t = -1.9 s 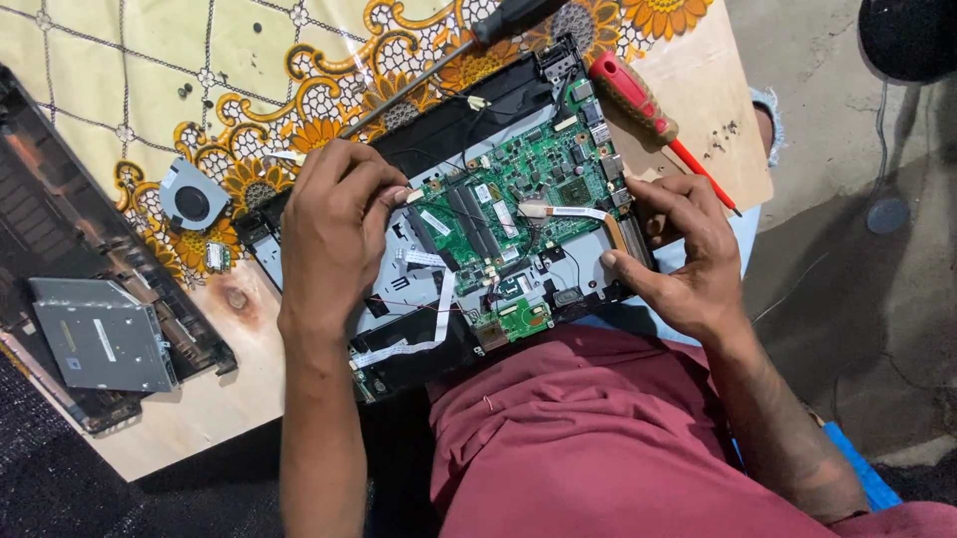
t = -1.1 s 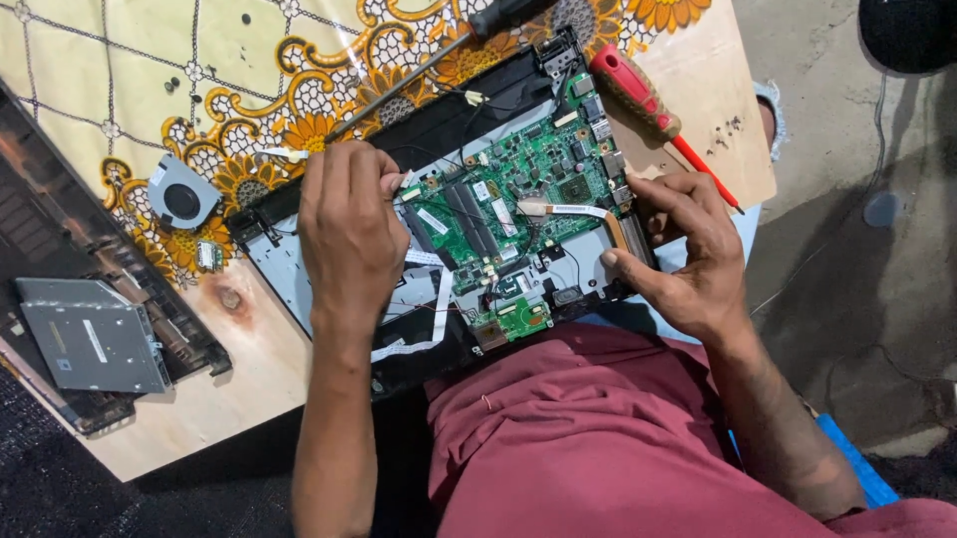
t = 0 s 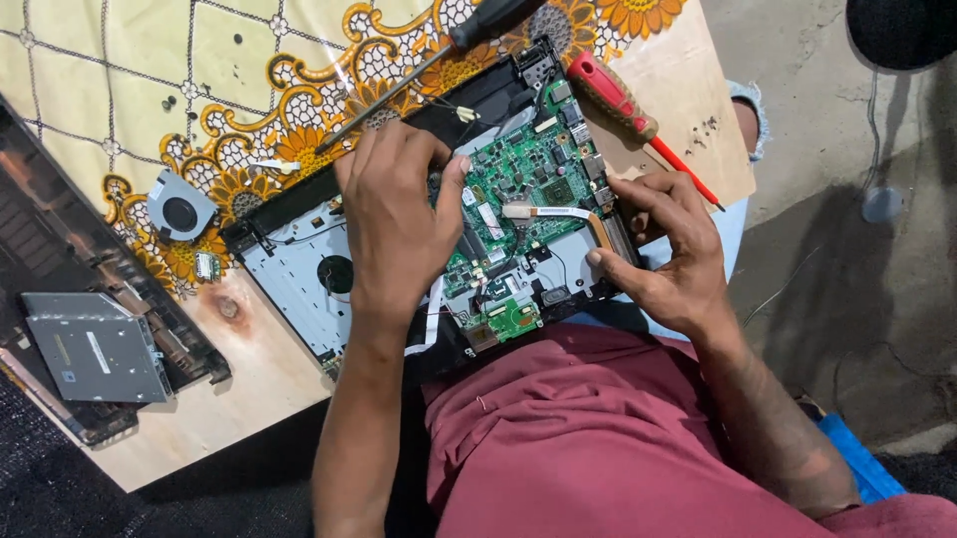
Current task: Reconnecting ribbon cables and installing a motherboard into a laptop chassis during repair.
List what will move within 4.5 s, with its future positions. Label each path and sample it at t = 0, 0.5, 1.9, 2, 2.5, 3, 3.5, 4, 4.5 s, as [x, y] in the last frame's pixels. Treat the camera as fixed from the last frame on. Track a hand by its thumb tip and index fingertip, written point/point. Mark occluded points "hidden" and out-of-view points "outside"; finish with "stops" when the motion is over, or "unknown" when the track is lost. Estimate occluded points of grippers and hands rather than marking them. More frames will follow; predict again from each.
green laptop motherboard: [504, 193] [505, 190] [506, 189] [507, 187] [527, 185] [548, 183] [552, 181] [506, 189] [493, 197]
left hand: [462, 155]/[449, 161] [462, 149]/[447, 159] [448, 167]/[449, 172] [451, 159]/[451, 170] [519, 145]/[515, 142] [538, 111]/[527, 121] [533, 89]/[529, 106] [436, 152]/[437, 138] [491, 273]/[490, 256]

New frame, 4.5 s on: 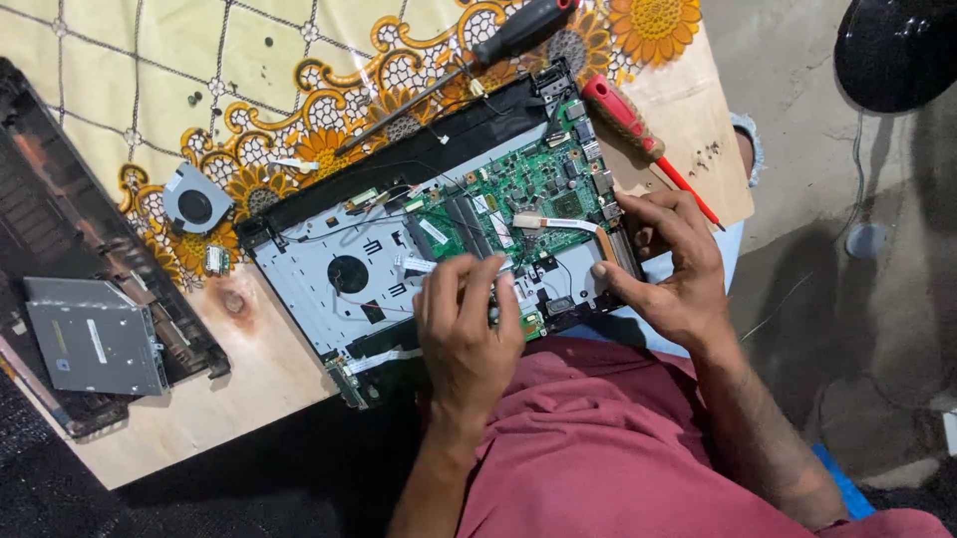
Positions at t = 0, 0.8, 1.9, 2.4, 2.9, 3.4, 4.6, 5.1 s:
green laptop motherboard: [508, 203] [510, 204] [511, 209] [509, 211] [514, 211] [511, 210] [536, 203] [582, 212]
thin black antenna wire: [374, 276] [322, 264] [287, 358] [281, 346] [294, 373] [282, 387] stops
left hand: [505, 275]/[506, 258] [461, 264]/[461, 268] [258, 402]/[286, 349] [287, 351]/[279, 341] [332, 359]/[320, 364] [351, 373]/[329, 364] [486, 316]/[474, 312] [454, 315]/[389, 245]
right hand: [595, 262]/[616, 196] [592, 259]/[616, 192] [589, 268]/[614, 199] [587, 265]/[612, 198] [593, 251]/[615, 199] [591, 247]/[615, 202] [636, 230]/[658, 191] [673, 255]/[707, 224]

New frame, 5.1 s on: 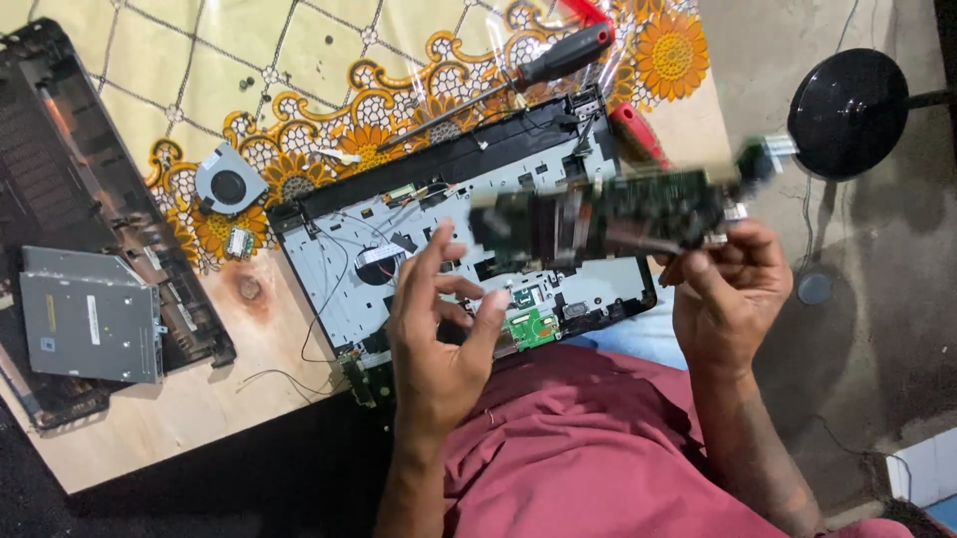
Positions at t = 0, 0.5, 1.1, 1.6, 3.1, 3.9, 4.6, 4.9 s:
green laptop motherboard: [613, 218] [586, 370] [584, 366] [584, 365] [588, 365] [570, 199] [560, 209] [558, 209]
left hand: [502, 298]/[448, 224] [486, 362]/[481, 354] [482, 353]/[476, 349] [482, 335]/[462, 329] [480, 340]/[459, 324] [480, 304]/[453, 248] [481, 304]/[452, 253] [481, 307]/[452, 257]
right hand: [696, 260]/[729, 233] [713, 322]/[700, 324] [698, 308]/[705, 316] [706, 321]/[699, 311] [710, 322]/[710, 301] [668, 268]/[678, 237] [671, 267]/[674, 237] [670, 266]/[671, 235]

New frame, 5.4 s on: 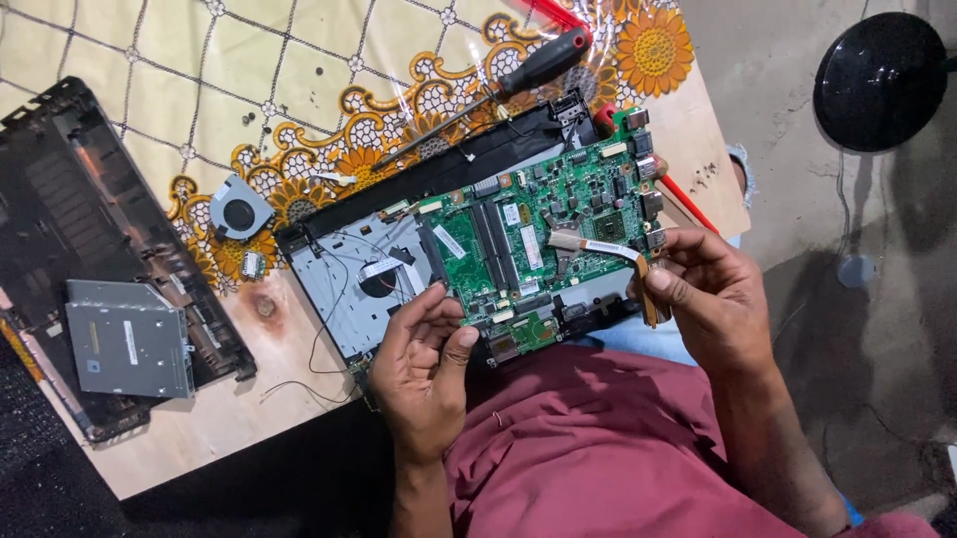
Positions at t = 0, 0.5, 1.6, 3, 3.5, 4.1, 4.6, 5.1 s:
green laptop motherboard: [541, 227] [540, 230] [570, 218] [543, 229] stops
left hand: [472, 336]/[441, 290] [469, 346]/[442, 294] [507, 331]/[504, 319] [506, 340]/[516, 313] [502, 327]/[494, 310] [500, 312]/[492, 299] [419, 235]/[418, 209] [384, 208]/[386, 182]
right hand: [657, 278]/[658, 239] [655, 287]/[656, 241] [675, 274]/[684, 238] [619, 285]/[642, 235] [628, 276]/[647, 233] stops

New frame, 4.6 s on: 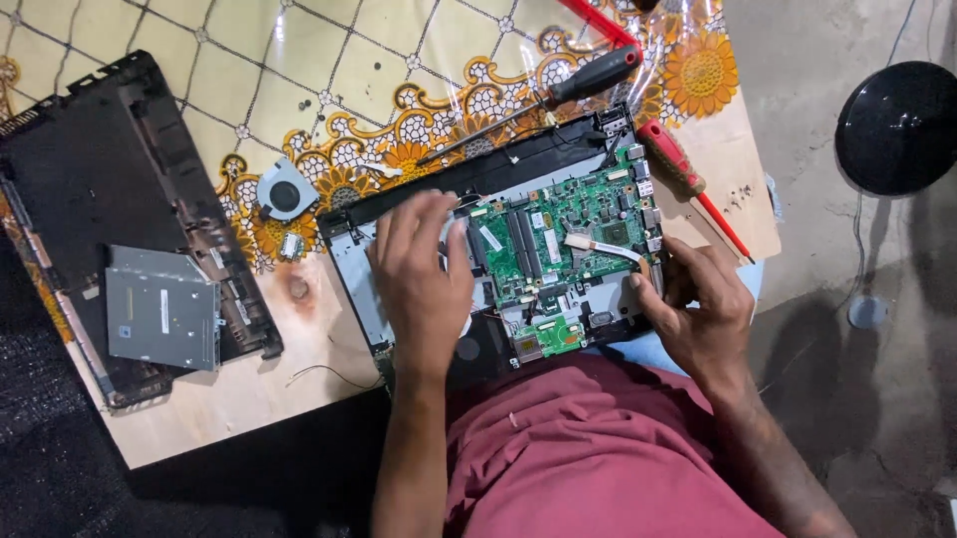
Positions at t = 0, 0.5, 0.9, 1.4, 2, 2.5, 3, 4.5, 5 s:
green laptop motherboard: [562, 230] [563, 233] [563, 232] [569, 234] [582, 228] [577, 229] [555, 220] stops
left hand: [455, 223]/[456, 199] [424, 196]/[429, 173] [468, 249]/[470, 231] [523, 326]/[498, 298] [521, 323]/[516, 319] [517, 326]/[517, 322] [572, 310]/[549, 257] [471, 355]/[474, 324] [201, 459]/[179, 459]
right hand: [641, 272]/[667, 237] [644, 275]/[669, 241] [642, 275]/[666, 241] [649, 271]/[675, 239] [660, 269]/[683, 234] [651, 269]/[677, 235] [829, 145]/[793, 122] [714, 140]/[724, 142] unknown

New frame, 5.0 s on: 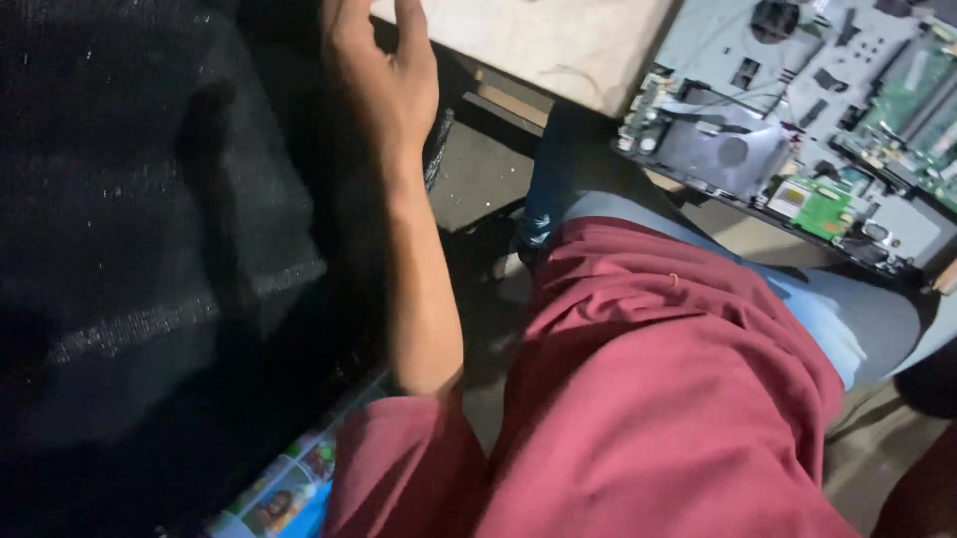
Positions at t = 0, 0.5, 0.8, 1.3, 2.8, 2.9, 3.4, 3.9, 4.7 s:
left hand: outside outside outside outside [837, 229]/[881, 203] [851, 235]/[890, 207] [865, 214]/[910, 171] [859, 195]/[893, 150] [940, 37]/outside

